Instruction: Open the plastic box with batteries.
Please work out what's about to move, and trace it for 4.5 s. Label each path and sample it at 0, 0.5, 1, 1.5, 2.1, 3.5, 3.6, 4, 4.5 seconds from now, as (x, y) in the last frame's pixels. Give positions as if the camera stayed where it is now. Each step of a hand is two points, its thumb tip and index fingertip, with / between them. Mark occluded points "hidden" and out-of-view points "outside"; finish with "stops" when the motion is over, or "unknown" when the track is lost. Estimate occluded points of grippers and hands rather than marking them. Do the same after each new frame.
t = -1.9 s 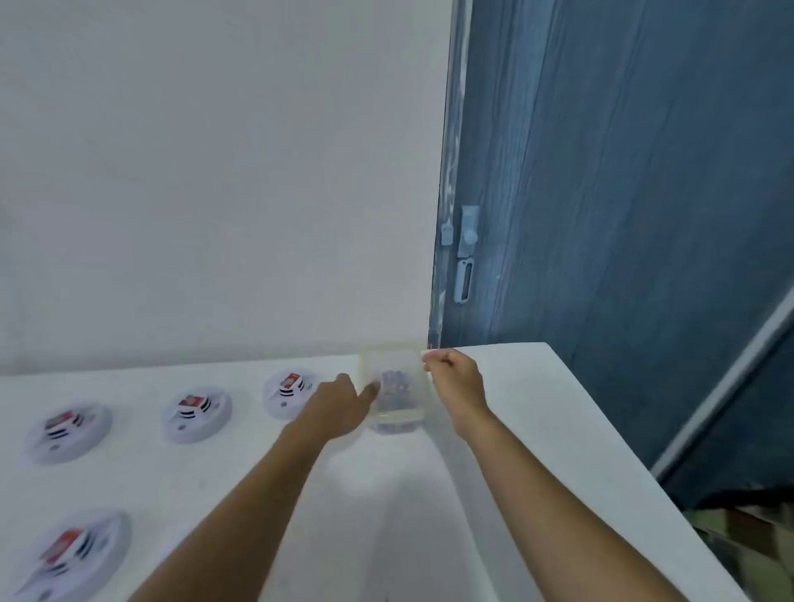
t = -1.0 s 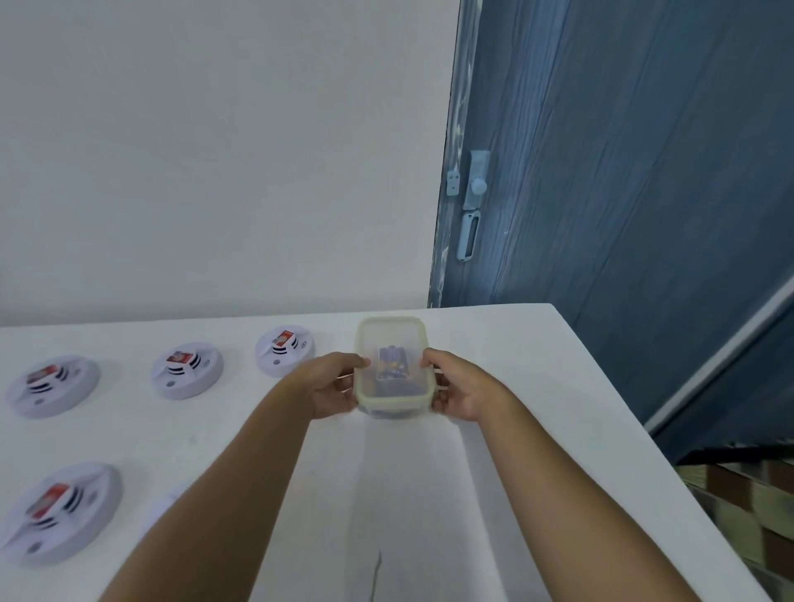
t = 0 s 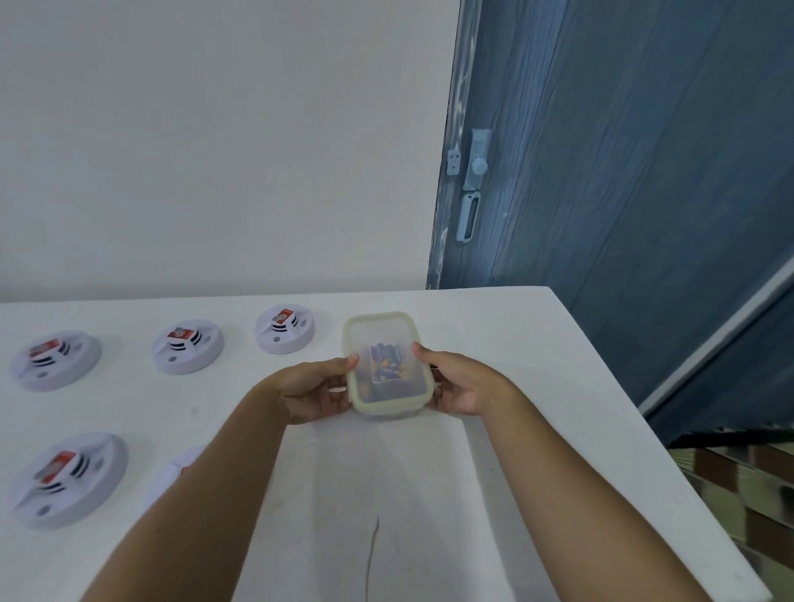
left hand: (360, 362)/(365, 368) (363, 359)/(354, 363) (361, 353)/(324, 341) (376, 430)/(387, 407) (387, 435)/(390, 413) (394, 305)/(381, 323) (392, 303)/(380, 324) (392, 304)/(384, 298) (354, 339)/(332, 335)
right hand: (408, 348)/(403, 364) (406, 351)/(403, 365) (405, 352)/(423, 360) (409, 351)/(416, 367) (424, 357)/(427, 368) (409, 327)/(418, 340) (408, 327)/(417, 341) (409, 325)/(417, 340) (420, 334)/(424, 359)

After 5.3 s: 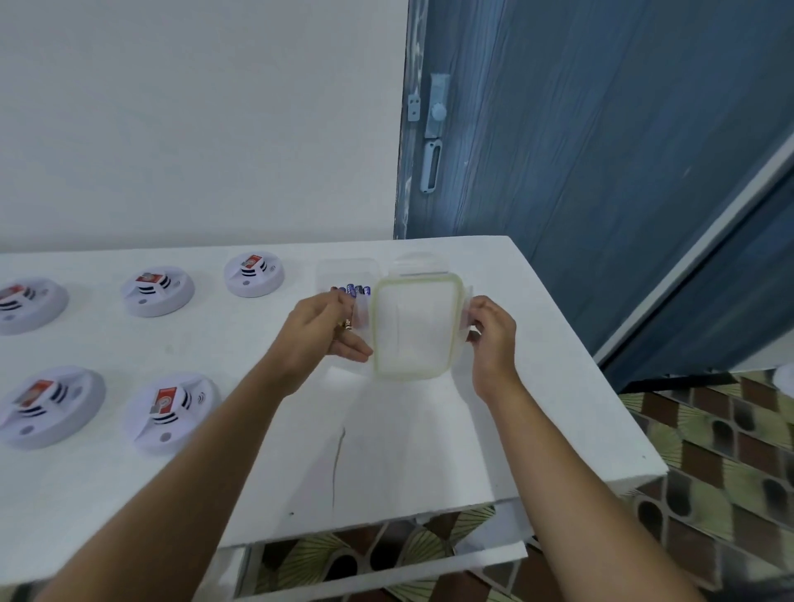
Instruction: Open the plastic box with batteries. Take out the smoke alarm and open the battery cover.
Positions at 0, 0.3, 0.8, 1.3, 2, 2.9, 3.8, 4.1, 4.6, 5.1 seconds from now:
clear lid with green rim: (417, 326) (408, 355) (390, 387) (386, 390) (387, 393) (361, 391) (336, 395) stops
round white smoke alarm: (171, 412) (171, 412) (171, 412) (171, 412) (171, 412) (171, 412) (177, 410) (189, 362) (245, 344) (278, 337)
white battery cover plate: hidden hidden hidden hidden hidden hidden hidden (188, 362) (233, 344) (267, 334)
left hand: (344, 309)/(356, 324) (361, 322)/(351, 352) (351, 369)/(330, 357) (336, 373)/(325, 366) (313, 307)/(318, 296) (330, 356)/(322, 346) (221, 434)/(200, 365) (179, 341)/(207, 330) (193, 300)/(197, 337) (284, 339)/(247, 319)
right hand: (469, 317)/(467, 324) (455, 328)/(452, 339) (426, 354)/(428, 340) (420, 350)/(412, 340) (385, 322)/(369, 308) (397, 349)/(391, 340) (243, 365)/(228, 366) (250, 331)/(238, 327) (274, 313)/(230, 315) (304, 305)/(274, 297)

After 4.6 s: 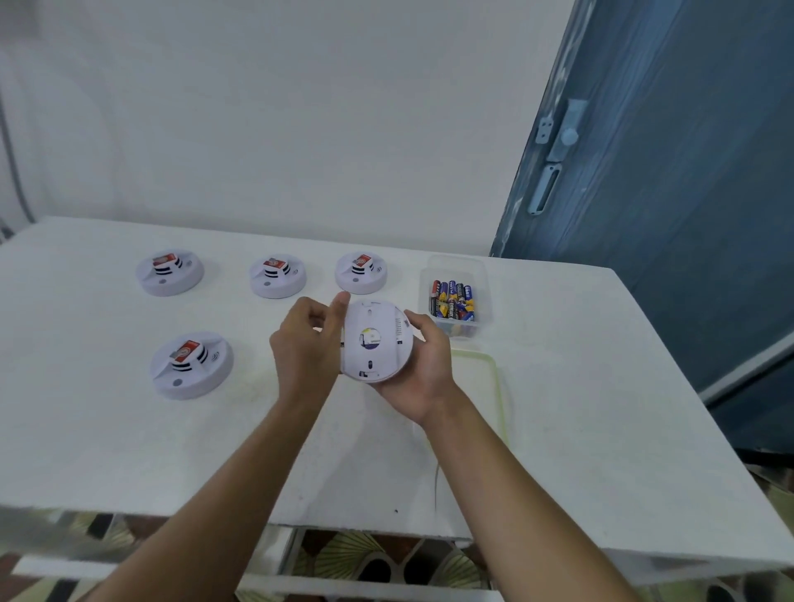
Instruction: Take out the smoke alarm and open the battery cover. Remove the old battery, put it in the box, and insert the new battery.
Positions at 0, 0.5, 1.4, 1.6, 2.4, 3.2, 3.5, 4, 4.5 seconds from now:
round white smoke alarm: (375, 340) (404, 338) (432, 328) (433, 328) (454, 330) (473, 336) (487, 337) (524, 352) (522, 348)
white battery cover plate: (370, 339) (398, 334) (342, 342) (325, 363) (322, 370) stops
blue and yellow AA battery: hidden hidden (421, 334) (422, 335) (439, 338) (458, 346) (471, 346) (458, 365) hidden
blue and yellow AA battery: hidden hidden (413, 345) (415, 346) (429, 347) (454, 356) (464, 359) (495, 365) (492, 361)
left hand: (338, 292)/(332, 326) (410, 341)/(374, 316) (352, 351)/(326, 338) (341, 378)/(318, 354) (443, 349)/(428, 331) (464, 361)/(441, 346) (472, 352)/(462, 335) (458, 363)/(455, 356) (511, 370)/(488, 319)
right hand: (400, 314)/(359, 310) (426, 311)/(398, 299) (457, 312)/(433, 295) (460, 311)/(433, 296) (474, 309)/(454, 296) (491, 315)/(476, 301) (505, 315)/(490, 303) (541, 324)/(526, 320) (544, 326)/(529, 314)

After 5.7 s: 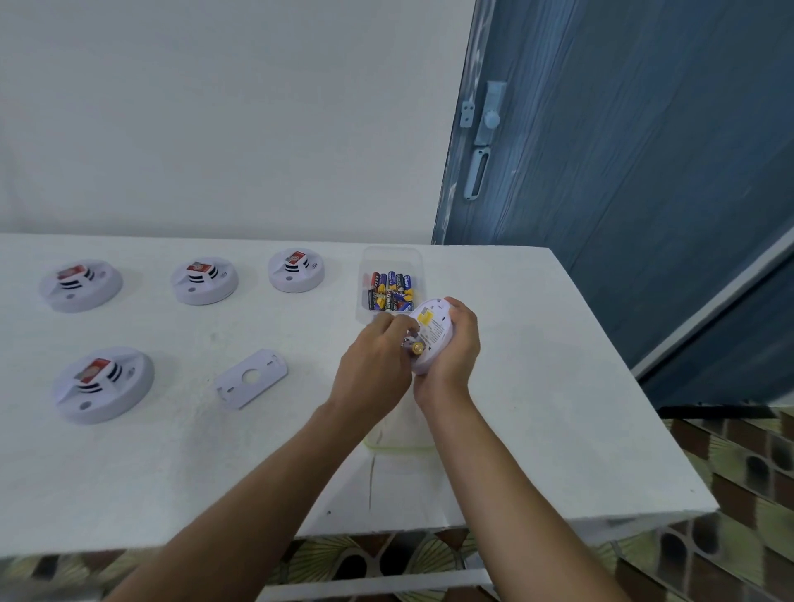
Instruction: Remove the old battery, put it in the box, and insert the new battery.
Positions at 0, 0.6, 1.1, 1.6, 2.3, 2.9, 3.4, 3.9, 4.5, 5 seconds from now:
round white smoke alarm: (429, 335) (446, 340) (453, 336) (449, 329) (463, 305) (462, 299) (456, 302) (453, 304) (438, 308) (444, 307)
blue and yellow AA battery: (414, 346) (428, 348) (392, 352) (389, 359) stops
blue and yellow AA battery: hidden hidden hidden hidden (409, 295) (427, 277) (416, 276) (429, 307) (425, 320) (430, 321)
left hand: (399, 346)/(410, 333) (430, 359)/(433, 351) (399, 360)/(398, 348) (392, 365)/(395, 353) (404, 305)/(402, 302) (430, 263)/(426, 260) (426, 273)/(426, 263) (432, 315)/(430, 307) (432, 325)/(431, 313) (441, 324)/(433, 316)
right hand: (439, 305)/(431, 302) (458, 312)/(444, 314) (470, 307)/(458, 309) (467, 301)/(455, 301) (482, 277)/(468, 277) (480, 272)/(463, 272) (480, 277)/(461, 268) (473, 280)/(455, 268) (454, 283)/(437, 273) (456, 282)/(441, 280)

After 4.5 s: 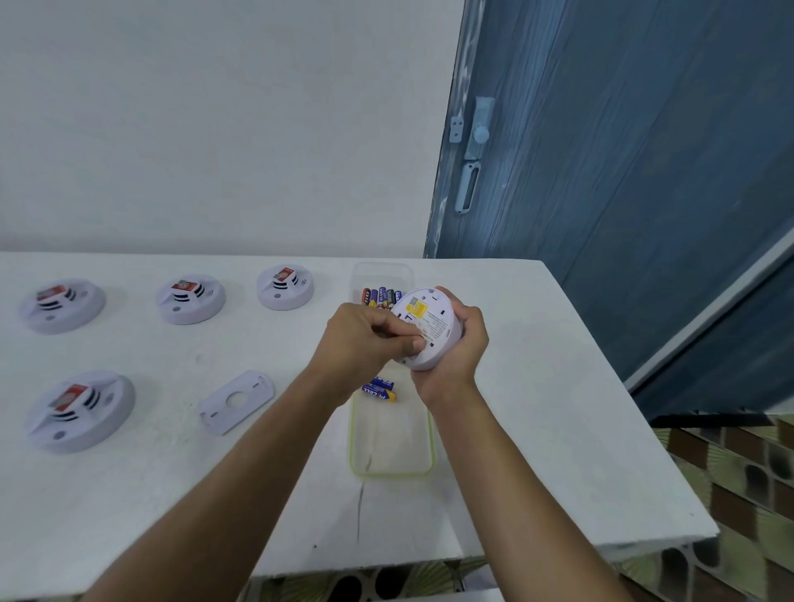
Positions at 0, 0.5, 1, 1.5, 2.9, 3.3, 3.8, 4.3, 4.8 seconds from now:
round white smoke alarm: (428, 328) (434, 326) (442, 311) (436, 321) (437, 321) (451, 321) (472, 315) (466, 304) (463, 305)
blue and yellow AA battery: (414, 341) (420, 342) (419, 304) (419, 310) (424, 330) (438, 329) (461, 319) (456, 309) (453, 310)
left hand: (421, 347)/(420, 334) (431, 345)/(423, 336) (419, 309)/(418, 302) (420, 307)/(411, 307) (420, 317)/(412, 310) (427, 319)/(432, 332) (378, 292)/(393, 287) (378, 304)/(380, 303) (386, 301)/(378, 293)
right hand: (444, 302)/(427, 292) (446, 301)/(431, 299) (460, 285)/(440, 278) (454, 298)/(433, 288) (460, 301)/(436, 283) (471, 299)/(454, 286) (494, 291)/(478, 282) (488, 279)/(470, 273) (485, 280)/(467, 273)

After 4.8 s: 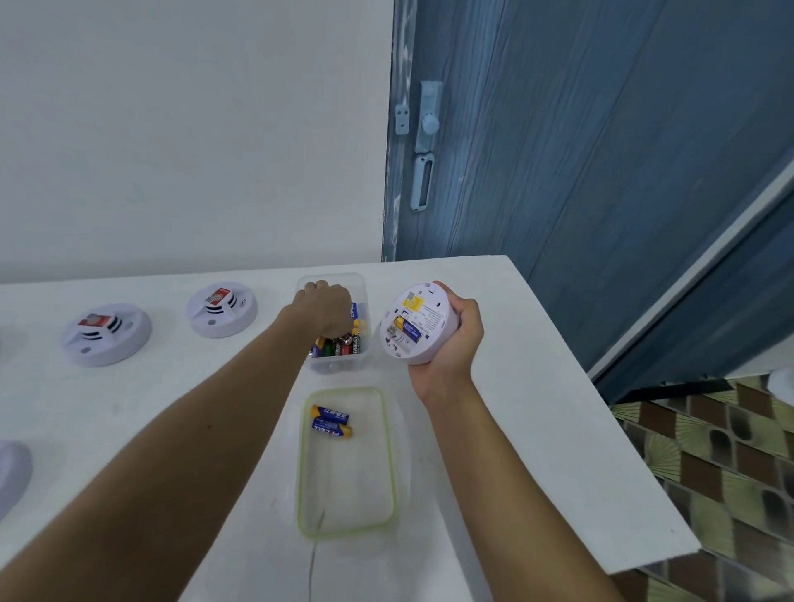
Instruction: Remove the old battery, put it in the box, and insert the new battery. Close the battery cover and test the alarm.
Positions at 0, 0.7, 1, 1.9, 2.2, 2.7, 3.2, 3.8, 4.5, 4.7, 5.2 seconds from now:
round white smoke alarm: (419, 323) (431, 330) (427, 329) (393, 333) (364, 340) (311, 353) (284, 370) (283, 382) stops
white battery cover plate: (133, 481) (133, 481) (133, 481) (133, 481) (133, 481) (133, 481) (133, 481) (158, 463) (216, 407) (235, 397) (237, 397)
blue and yellow AA battery: (408, 329) (420, 335) (417, 334) (378, 338) (349, 347) (295, 365) (269, 381) (270, 392) (261, 385) (261, 378) hidden
blue and yellow AA battery: hidden hidden (346, 285) (366, 353) (336, 368) (282, 376) (262, 394) (263, 408) (269, 412) hidden hidden
left hand: (338, 317)/(330, 308) (343, 314)/(335, 292) (333, 290)/(345, 275) (356, 359)/(369, 346) (346, 381)/(342, 367) (297, 395)/(227, 392) (218, 393)/(198, 422) (188, 475)/(172, 436) (255, 393)/(235, 347) (271, 387)/(245, 340) (275, 377)/(248, 345)
right hand: (441, 293)/(422, 285) (455, 300)/(435, 290) (451, 299)/(431, 290) (417, 306)/(399, 290) (388, 310)/(370, 296) (338, 330)/(316, 304) (307, 343)/(289, 319) (304, 351)/(287, 328) (293, 350)/(277, 328) stops

